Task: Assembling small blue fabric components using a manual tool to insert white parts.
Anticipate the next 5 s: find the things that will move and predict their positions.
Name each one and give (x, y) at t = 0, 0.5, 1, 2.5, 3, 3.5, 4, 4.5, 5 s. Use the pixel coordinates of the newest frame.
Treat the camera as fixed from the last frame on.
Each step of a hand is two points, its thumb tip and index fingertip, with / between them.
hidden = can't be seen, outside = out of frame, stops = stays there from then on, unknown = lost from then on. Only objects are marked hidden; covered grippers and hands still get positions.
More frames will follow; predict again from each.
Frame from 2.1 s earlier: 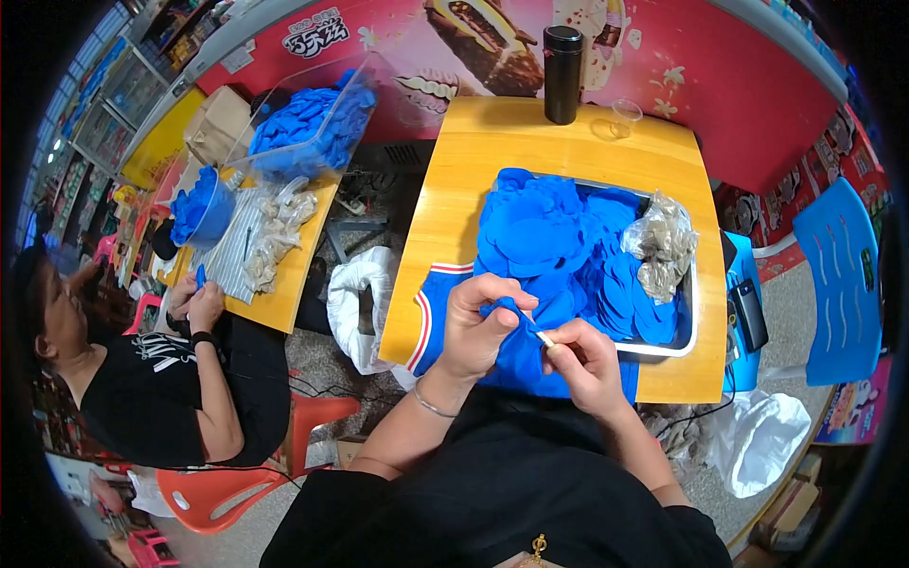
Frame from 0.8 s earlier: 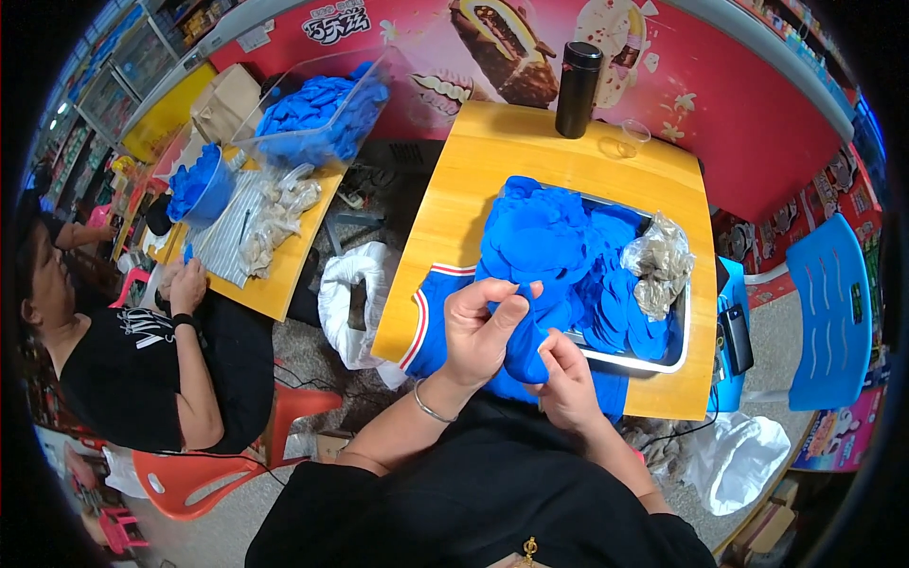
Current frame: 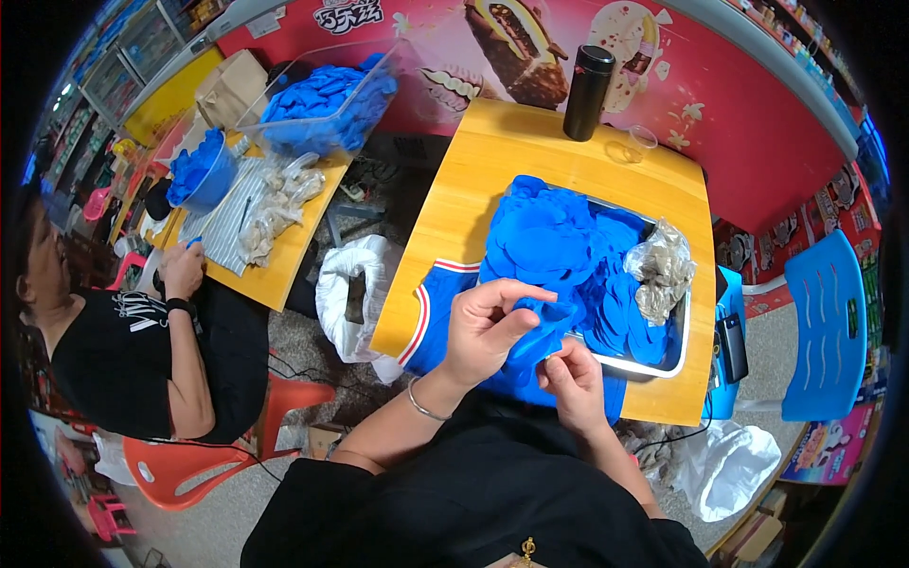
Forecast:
blue fabric piece: (540, 332) (530, 349) (531, 354) (530, 366) (531, 370) (527, 370) (544, 329) (539, 355) (533, 358)
left hand: (545, 314)/(546, 300) (545, 331)/(549, 302) (546, 339)/(554, 302) (557, 343)/(568, 337) (557, 360)/(573, 348) (544, 370)/(570, 358) (549, 322)/(562, 297) (548, 330)/(560, 317) (550, 343)/(561, 332)
right hand: (549, 359)/(542, 357) (562, 358)/(558, 357) (552, 363)/(546, 360) (557, 358)/(555, 350) (560, 356)/(564, 346) (555, 361)/(557, 348) (565, 350)/(562, 347) (567, 350)/(567, 342) (556, 357)/(553, 350)

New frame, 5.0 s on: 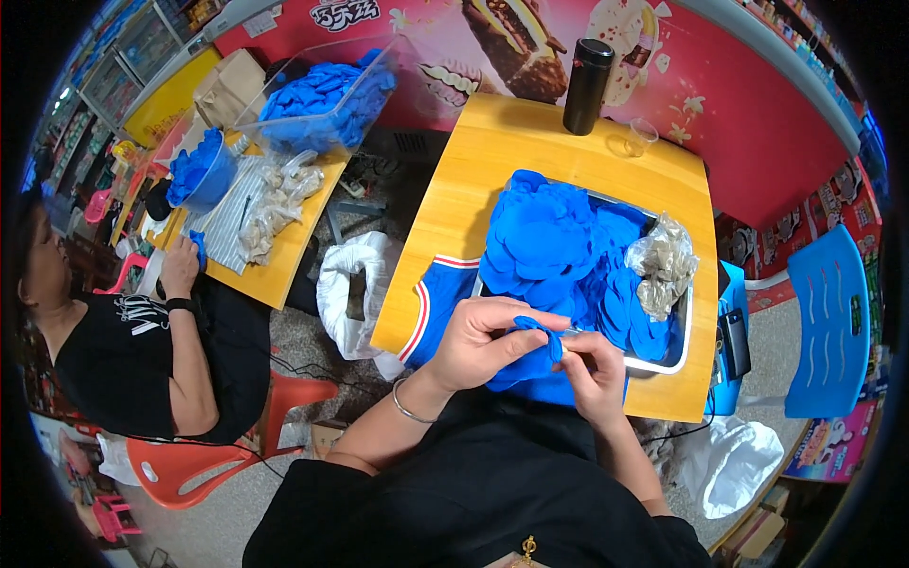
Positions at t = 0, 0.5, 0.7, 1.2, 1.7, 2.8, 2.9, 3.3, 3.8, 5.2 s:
blue fabric piece: (534, 355) (534, 360) (548, 335) (547, 339) (542, 339) (541, 339) (540, 339) (555, 321) (543, 337) (542, 332)
left hand: (551, 340)/(563, 329) (555, 330)/(567, 323) (555, 320)/(561, 301) (555, 318)/(565, 300) (560, 312)/(569, 312) (537, 293)/(528, 305) (536, 292)/(527, 305) (544, 288)/(542, 292) (540, 284)/(542, 295) (547, 316)/(555, 300)
right hand: (557, 354)/(554, 346) (556, 363)/(549, 362) (557, 350)/(556, 344) (561, 350)/(561, 340) (560, 348)/(552, 351) (549, 351)/(546, 350) (547, 350)/(544, 350) (567, 335)/(563, 336) (567, 353)/(563, 357) (558, 345)/(559, 340)

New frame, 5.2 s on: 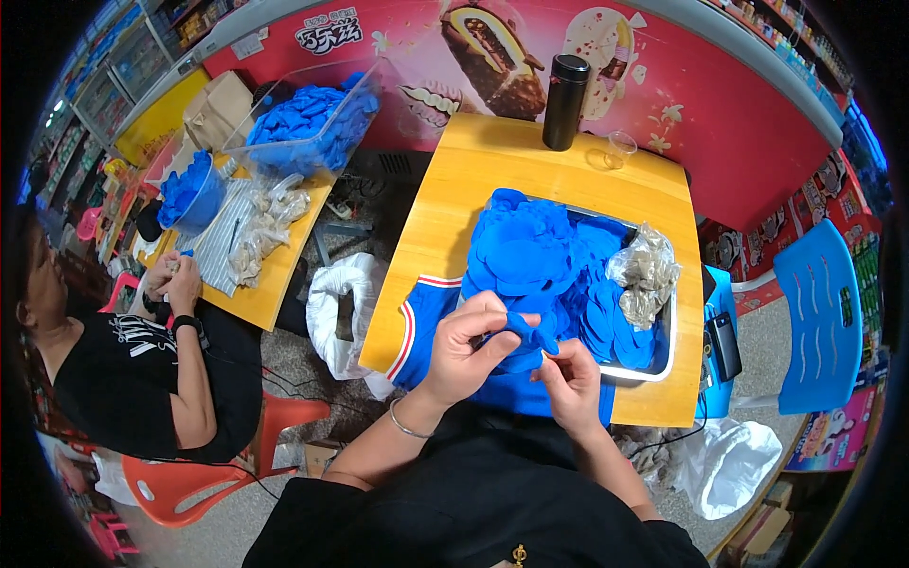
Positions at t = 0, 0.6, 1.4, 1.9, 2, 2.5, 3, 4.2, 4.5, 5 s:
white stick tool: hidden hidden (542, 377) (529, 407) (526, 413) (538, 386) (548, 333) (614, 296) stops
blue fabric piece: (524, 346) (517, 373) (531, 400) (509, 388) (505, 383) (512, 360) (505, 320) (531, 320) stops
left hand: (526, 331)/(534, 315) (534, 355)/(539, 334) (527, 415)/(552, 396) (518, 372)/(513, 363) (507, 353)/(502, 355) (508, 339)/(500, 335) (494, 278)/(489, 287) unknown
right hand: (542, 358)/(542, 354) (534, 378)/(531, 376) (560, 380)/(569, 378) (540, 402)/(531, 399) (538, 404)/(528, 403) (545, 384)/(540, 385) (569, 348)/(565, 343) unknown

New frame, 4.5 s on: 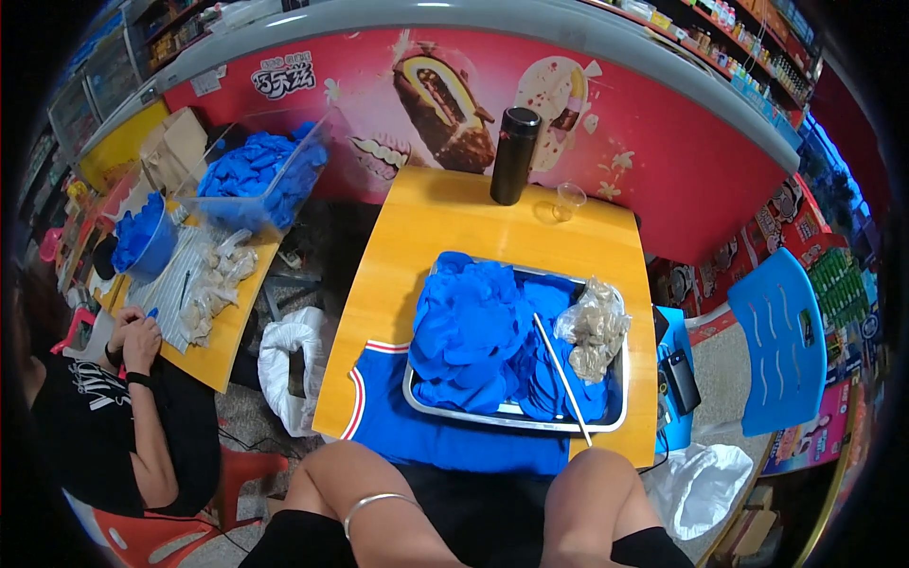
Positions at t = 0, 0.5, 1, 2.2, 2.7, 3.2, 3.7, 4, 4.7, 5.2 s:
small plastic bag of beige material: (598, 325) (598, 325) (598, 325) (598, 325) (588, 325) (583, 356) (513, 399) (553, 412) (517, 412) (516, 411)

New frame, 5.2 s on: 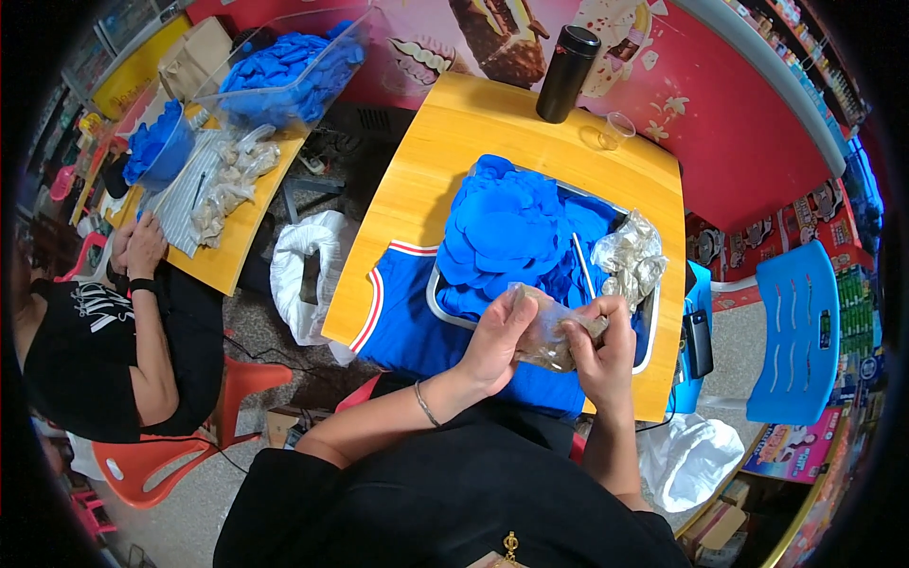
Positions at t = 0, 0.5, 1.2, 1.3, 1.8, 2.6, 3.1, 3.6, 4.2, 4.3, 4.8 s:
blue fabric piece: hidden hidden hidden hidden hidden (499, 327) (490, 344) (495, 342) (508, 322) (511, 324) (523, 320)
small plastic bag of beige material: (551, 332) (539, 339) (505, 360) (506, 360) (532, 379) (559, 380) (501, 392) (503, 378) (505, 367) (505, 370) (519, 355)
left hand: (531, 294)/(549, 293) (539, 294)/(541, 299) (524, 338)/(520, 330) (521, 341)/(515, 330) (514, 346)/(526, 314) (503, 300)/(519, 293) (506, 310)/(520, 308) (510, 314)/(520, 313) (513, 315)/(504, 297) (512, 323)/(496, 306) (510, 360)/(512, 330)
right hand: (569, 321)/(588, 310) (557, 336)/(573, 300) (510, 387)/(532, 312) (514, 389)/(526, 322) (540, 387)/(547, 387) (570, 385)/(572, 377) (519, 396)/(522, 386) (516, 378)/(521, 352) (513, 359)/(507, 336) (514, 357)/(510, 330) (524, 353)/(528, 332)

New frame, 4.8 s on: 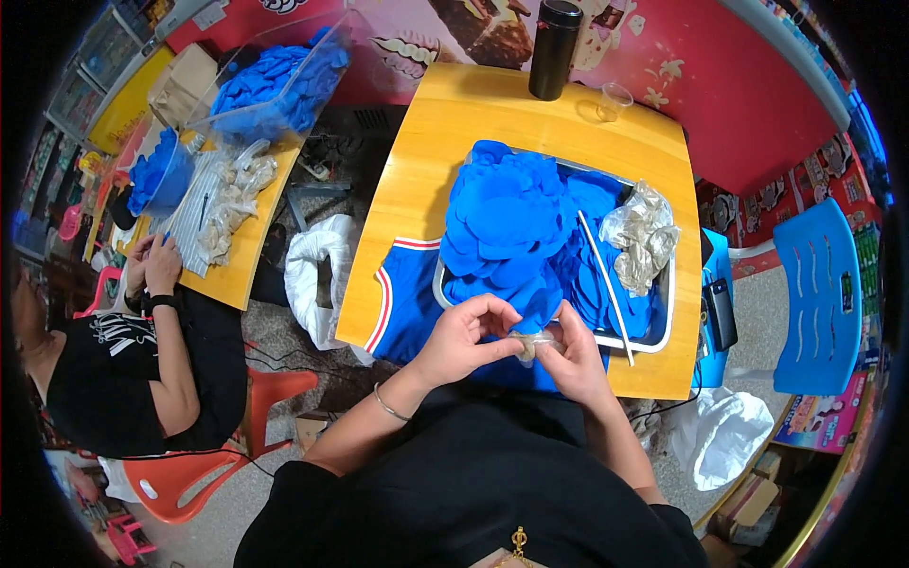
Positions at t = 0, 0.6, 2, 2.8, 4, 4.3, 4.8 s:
small plastic bag of beige material: (530, 344) (530, 343) (538, 353) (544, 348) (552, 333) (552, 330) (544, 336)
left hand: (522, 349)/(521, 318) (522, 345)/(523, 318) (520, 361)/(515, 346) (523, 349)/(517, 341) (526, 341)/(518, 336) (529, 336)/(515, 329) (515, 323)/(502, 318)
right hand: (537, 340)/(539, 318) (539, 335)/(552, 322) (535, 359)/(551, 347) (540, 352)/(549, 335) (540, 329)/(540, 312) (538, 320)/(547, 308) (524, 335)/(540, 312)

